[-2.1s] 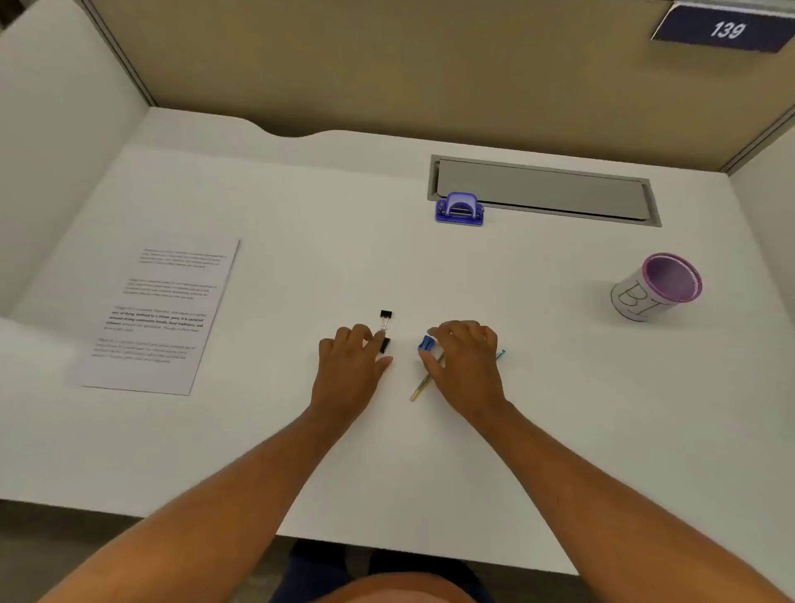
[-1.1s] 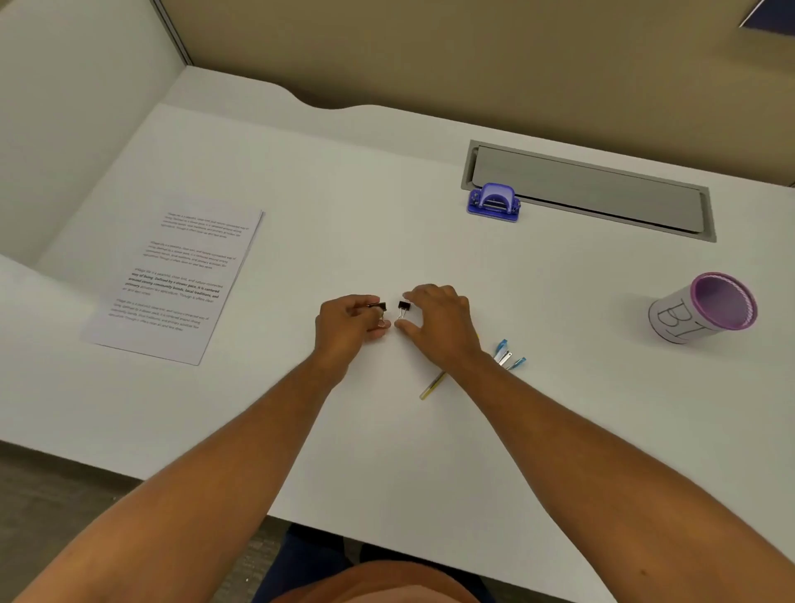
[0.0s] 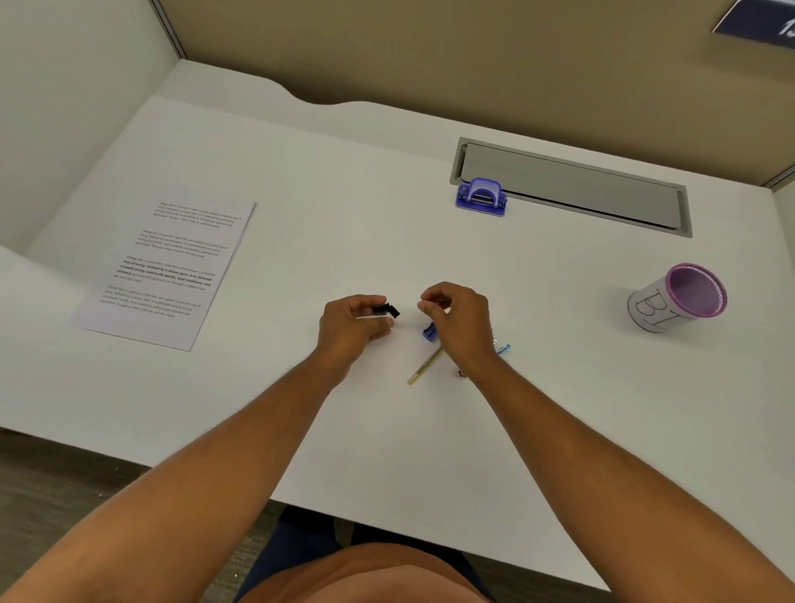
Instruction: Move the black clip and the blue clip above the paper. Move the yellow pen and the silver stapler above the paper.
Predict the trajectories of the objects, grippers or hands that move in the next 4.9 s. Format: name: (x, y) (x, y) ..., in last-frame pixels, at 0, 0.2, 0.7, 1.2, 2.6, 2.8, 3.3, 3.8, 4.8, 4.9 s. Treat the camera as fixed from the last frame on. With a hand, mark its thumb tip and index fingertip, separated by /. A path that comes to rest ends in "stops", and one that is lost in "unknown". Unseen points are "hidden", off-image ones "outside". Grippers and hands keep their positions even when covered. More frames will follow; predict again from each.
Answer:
black binder clips: (385, 311) (382, 312) (327, 284) (180, 171) (193, 106) stops
small blue clip: (430, 332) (432, 329) (371, 298) (222, 184) (210, 109) stops
yellow pen: (427, 364) (427, 364) (427, 364) (427, 364) (427, 364) (427, 364) (427, 364) (446, 338) (230, 133) (221, 124)
silver stapler with blue tips: (501, 349) (501, 349) (501, 349) (501, 349) (501, 349) (501, 349) (501, 349) (483, 353) (275, 160) (264, 144)
left hand: (392, 325)/(383, 305) (386, 324)/(376, 302) (326, 298)/(320, 278) (172, 181)/(167, 164) (197, 142)/(193, 121) (258, 207)/(257, 171) (412, 350)/(420, 300) (423, 350)/(416, 354) (211, 145)/(214, 153) (204, 130)/(207, 138)
right hand: (423, 304)/(423, 302) (419, 332)/(427, 317) (368, 304)/(371, 291) (219, 192)/(225, 185) (250, 167)/(257, 148) (303, 231)/(314, 206) (417, 356)/(449, 320) (464, 356)/(504, 351) (271, 173)/(272, 184) (260, 155)/(262, 168)

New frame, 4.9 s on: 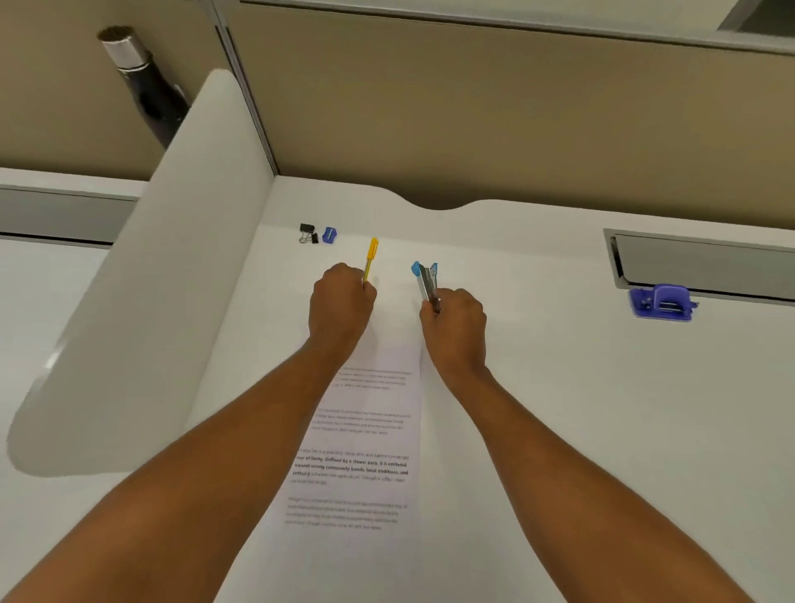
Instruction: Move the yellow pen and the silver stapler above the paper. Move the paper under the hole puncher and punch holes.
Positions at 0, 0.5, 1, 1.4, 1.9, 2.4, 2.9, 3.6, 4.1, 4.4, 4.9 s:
yellow pen: (369, 262) (352, 235) (351, 244) stops
silver stapler with blue tips: (427, 282) (384, 235) stops
printed white paper sheets: (356, 453) (356, 453) (356, 453) (356, 453) (356, 453) (348, 446) (349, 448) (446, 409) (650, 460) (741, 471) (730, 434)
left hand: (361, 278)/(357, 282) (335, 250)/(337, 262) (336, 271)/(333, 272) (381, 489)/(369, 425) (386, 512)/(372, 439) (386, 512)/(372, 438) (386, 513)/(372, 438) (344, 463)/(308, 428) (537, 476)/(536, 460) (618, 464)/(605, 445) (617, 417)/(607, 407)
right hand: (435, 301)/(436, 314) (382, 247)/(388, 256) (382, 252)/(396, 271) (398, 381)/(416, 348) (390, 399)/(419, 353) (389, 402)/(409, 368) (407, 376)/(410, 363) (541, 415)/(550, 404) (751, 495)/(765, 468) outside outside

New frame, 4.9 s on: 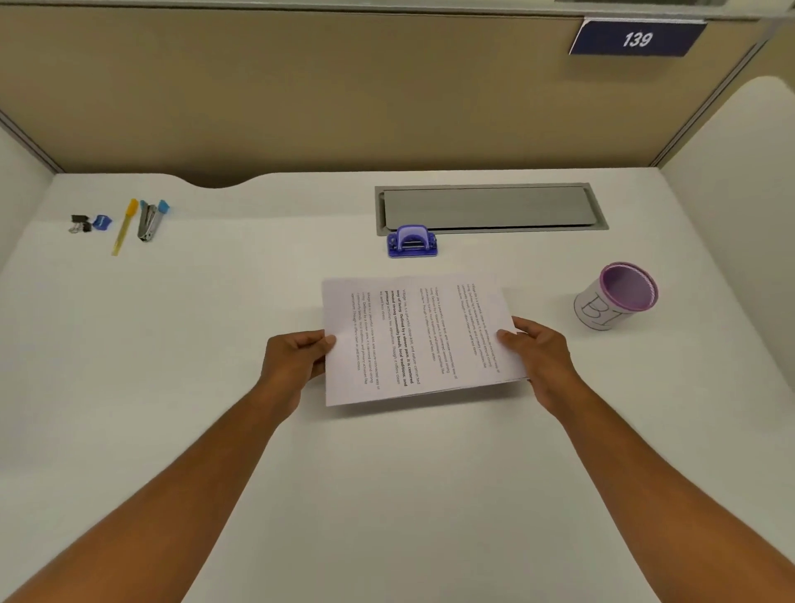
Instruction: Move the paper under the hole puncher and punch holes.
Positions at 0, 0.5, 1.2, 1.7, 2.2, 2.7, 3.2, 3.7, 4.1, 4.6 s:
printed white paper sheets: (420, 337) (423, 301) (423, 299) (422, 294) (423, 295) (420, 289) stops
left hand: (332, 340)/(333, 335) (345, 298)/(346, 298) (345, 301)/(346, 298) (345, 293)/(342, 293) (345, 296)/(344, 295) (344, 287)/(342, 286) (343, 290)/(339, 290) (342, 290)/(337, 290) (340, 295)/(350, 309) (420, 327)/(417, 326)
right hand: (499, 333)/(500, 321) (495, 300)/(499, 292) (493, 298)/(494, 289) (491, 292)/(493, 285) (492, 295)/(492, 289) (488, 288)/(489, 283) stops

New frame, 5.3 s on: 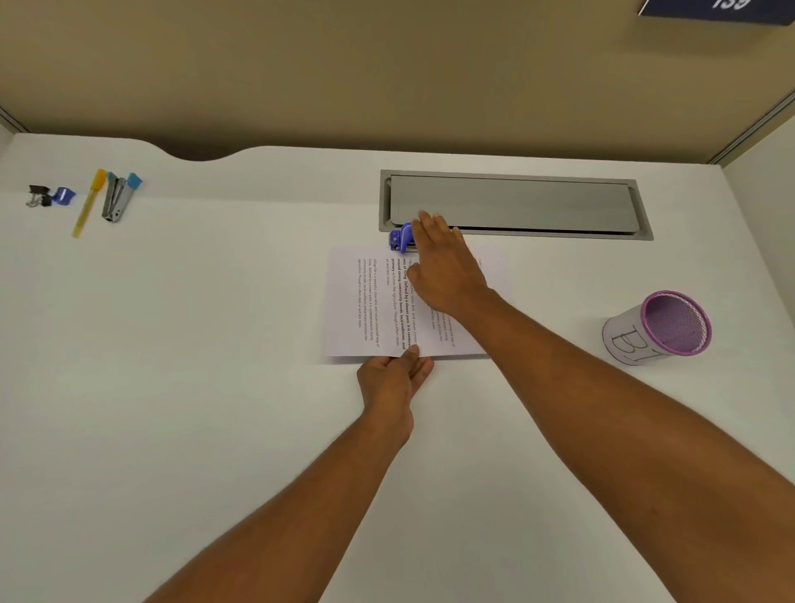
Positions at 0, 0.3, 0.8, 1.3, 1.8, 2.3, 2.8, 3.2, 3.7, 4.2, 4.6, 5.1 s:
right hand: (409, 266)/(417, 219) (411, 270)/(416, 220) (413, 270)/(414, 220) (413, 262)/(413, 222) (417, 261)/(412, 221) (421, 265)/(415, 219) (422, 266)/(415, 221) (428, 272)/(416, 222) (421, 271)/(415, 221) (416, 271)/(413, 224) (416, 265)/(413, 223) (430, 264)/(417, 216)

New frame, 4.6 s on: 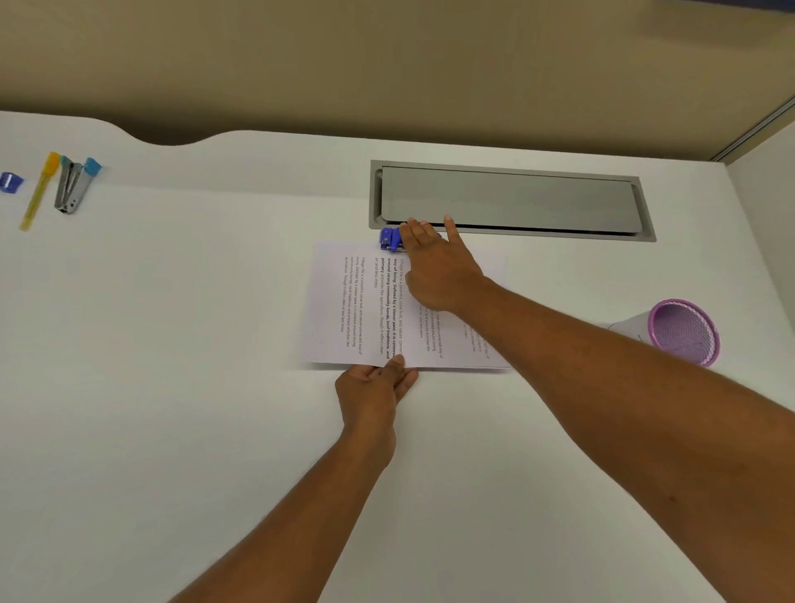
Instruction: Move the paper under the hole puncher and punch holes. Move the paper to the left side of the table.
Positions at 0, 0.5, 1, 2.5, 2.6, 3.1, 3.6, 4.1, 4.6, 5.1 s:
printed white paper sheets: (405, 307) (406, 309) (407, 340) (412, 413) (411, 404) (423, 409) (426, 405) (378, 410) (223, 405) outside
left hand: (401, 358)/(391, 348) (404, 363)/(393, 353) (397, 402)/(392, 391) (259, 427)/(260, 408) (250, 428)/(252, 415) (250, 430)/(253, 415) (250, 434)/(254, 423) (215, 452)/(223, 432) (87, 504)/(93, 485) outside
right hand: (408, 266)/(405, 220) (423, 265)/(410, 213) (459, 255)/(474, 208) (524, 415)/(530, 398) (525, 413)/(536, 400) (540, 414)/(559, 402) (539, 406)/(557, 390) (490, 385)/(510, 356) (320, 345)/(336, 297) (43, 351)/(32, 310)

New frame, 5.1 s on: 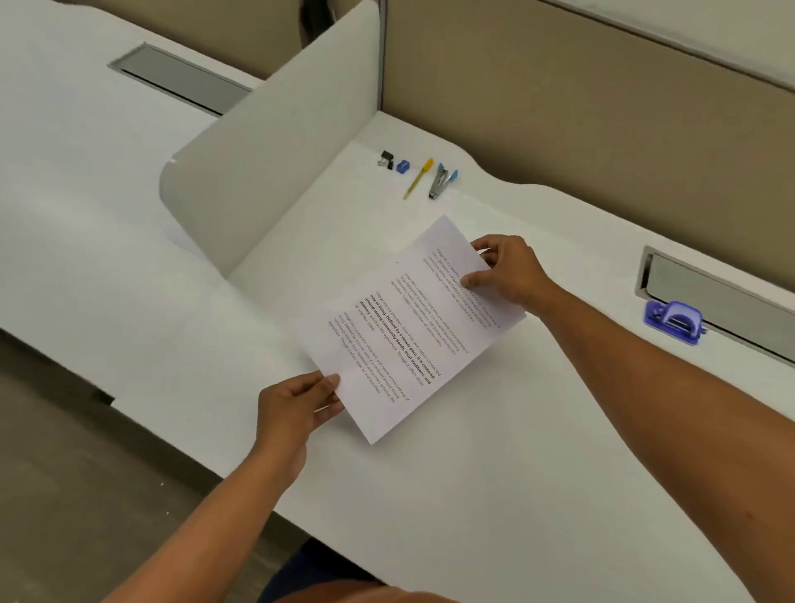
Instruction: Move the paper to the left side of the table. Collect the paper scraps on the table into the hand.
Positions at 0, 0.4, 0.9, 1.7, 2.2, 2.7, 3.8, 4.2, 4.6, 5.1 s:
printed white paper sheets: (409, 323) (338, 318) stops
left hand: (335, 380)/(338, 378) (282, 377)/(285, 378) (269, 387)/(264, 397) (285, 266)/(296, 264) (288, 267)/(298, 264) (276, 395)/(277, 344) (348, 392)/(349, 350) (518, 412)/(516, 350) (628, 461)/(621, 398) (632, 474)/(612, 419)
right hand: (460, 282)/(465, 256) (375, 270)/(373, 247) (368, 269)/(378, 237) (390, 318)/(407, 313) (398, 321)/(396, 311) (394, 259)/(398, 246) (437, 301)/(437, 276) (578, 397)/(592, 361) (711, 474)/(730, 441) (644, 480)/(662, 447)

